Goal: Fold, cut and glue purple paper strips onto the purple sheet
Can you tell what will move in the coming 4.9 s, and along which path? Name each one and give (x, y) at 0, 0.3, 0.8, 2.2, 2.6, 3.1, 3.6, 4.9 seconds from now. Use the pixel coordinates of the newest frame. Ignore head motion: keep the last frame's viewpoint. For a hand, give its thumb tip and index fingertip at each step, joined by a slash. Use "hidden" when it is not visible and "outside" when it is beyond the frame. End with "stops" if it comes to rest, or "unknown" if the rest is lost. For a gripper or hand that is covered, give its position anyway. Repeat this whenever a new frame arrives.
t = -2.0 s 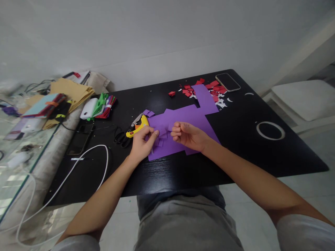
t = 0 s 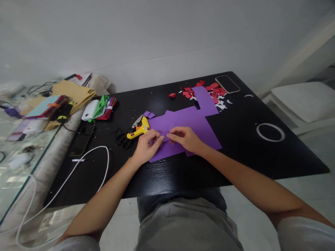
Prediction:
left hand: (164, 137)/(160, 143) (164, 137)/(160, 143) (164, 136)/(162, 141) (166, 140)/(162, 144) (165, 138)/(163, 137) (167, 142)/(166, 131) stops
right hand: (166, 137)/(169, 137) (165, 137)/(169, 137) (164, 139)/(171, 140) (166, 138)/(168, 137) (167, 137)/(167, 134) (168, 136)/(167, 131) (168, 136)/(165, 130) (167, 137)/(167, 132)

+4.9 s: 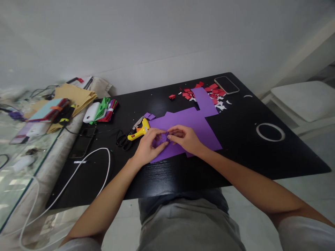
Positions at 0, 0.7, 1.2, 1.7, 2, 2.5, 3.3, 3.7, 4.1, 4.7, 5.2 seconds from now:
left hand: (168, 143)/(167, 133) (165, 137)/(165, 135) (165, 137)/(165, 137) (163, 136)/(162, 135) (165, 138)/(163, 139) (166, 139)/(163, 138) (164, 139)/(162, 139) stops

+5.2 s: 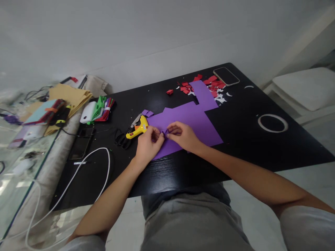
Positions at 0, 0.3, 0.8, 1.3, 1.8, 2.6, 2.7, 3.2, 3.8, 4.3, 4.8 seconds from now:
left hand: (162, 135)/(159, 136) (160, 134)/(159, 135) (160, 133)/(159, 134) (161, 134)/(160, 135) (162, 133)/(160, 133) (163, 134)/(162, 130) (164, 133)/(162, 129) (163, 133)/(161, 128) (165, 135)/(163, 136) stops

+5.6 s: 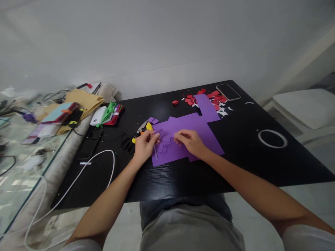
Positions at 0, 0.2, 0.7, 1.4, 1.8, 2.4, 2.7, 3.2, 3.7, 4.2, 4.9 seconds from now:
stack of small purple paper squares: (159, 133) (159, 132) (158, 132) (160, 133) (165, 138) (167, 140) (167, 141) (168, 142) (169, 142) (171, 142) (169, 140)
left hand: (160, 134)/(157, 136) (158, 132)/(156, 135) (159, 134)/(156, 136) (159, 135)/(158, 128) (164, 139)/(165, 137) (166, 142)/(167, 140) (164, 141)/(166, 140) (167, 143)/(167, 142) (169, 144)/(167, 143) (166, 143)/(170, 142) (169, 144)/(166, 145)
right hand: (174, 134)/(175, 139) (174, 134)/(174, 139) (173, 145)/(167, 139) (170, 145)/(165, 144) (171, 138)/(170, 139) (171, 138)/(170, 136) (169, 144)/(169, 140) (172, 142)/(168, 141) (168, 146)/(169, 141) (171, 142)/(170, 139) (170, 142)/(173, 136)

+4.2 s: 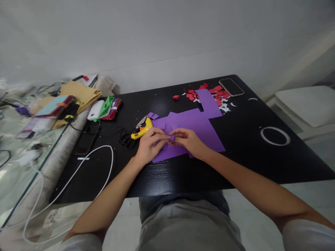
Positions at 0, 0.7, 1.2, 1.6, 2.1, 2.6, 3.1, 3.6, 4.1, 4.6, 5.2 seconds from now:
stack of small purple paper squares: (171, 138) (169, 136) (169, 136) (170, 135) (176, 129) (175, 129) (174, 131) (172, 133) stops
small purple paper square: (161, 125) (161, 125) (161, 125) (161, 125) (161, 125) (168, 126) (169, 128) (170, 130) hidden hidden hidden
left hand: (166, 139)/(170, 138) (169, 140)/(166, 141) (170, 140)/(167, 143) (168, 138)/(166, 138) (163, 135)/(166, 130) (165, 135)/(168, 131) (163, 135)/(168, 131) (165, 138)/(170, 135) (168, 141)/(174, 131) (170, 141)/(170, 132) (167, 137)/(169, 132)
right hand: (171, 138)/(170, 135) (171, 138)/(173, 132) (170, 139)/(172, 135) (172, 136)/(172, 134) (177, 128)/(179, 126) (176, 129)/(178, 128) (175, 130)/(177, 129) (173, 131)/(176, 133) (171, 137)/(172, 136) (171, 137)/(173, 131) (171, 137)/(171, 134)

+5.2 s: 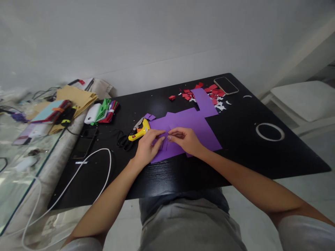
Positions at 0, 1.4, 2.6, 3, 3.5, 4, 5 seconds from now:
stack of small purple paper squares: (166, 135) (148, 129) (126, 121) stops
left hand: (164, 138)/(166, 133) (153, 130)/(152, 129) (163, 131)/(164, 131) (172, 138)/(174, 132) (168, 136)/(172, 131) (167, 136)/(170, 135) (178, 142)/(180, 141)
right hand: (167, 138)/(168, 135) (169, 132)/(170, 134) (180, 121)/(180, 123) (180, 121)/(179, 124) (179, 121)/(178, 124) (179, 121)/(174, 125) (182, 117)/(171, 125)

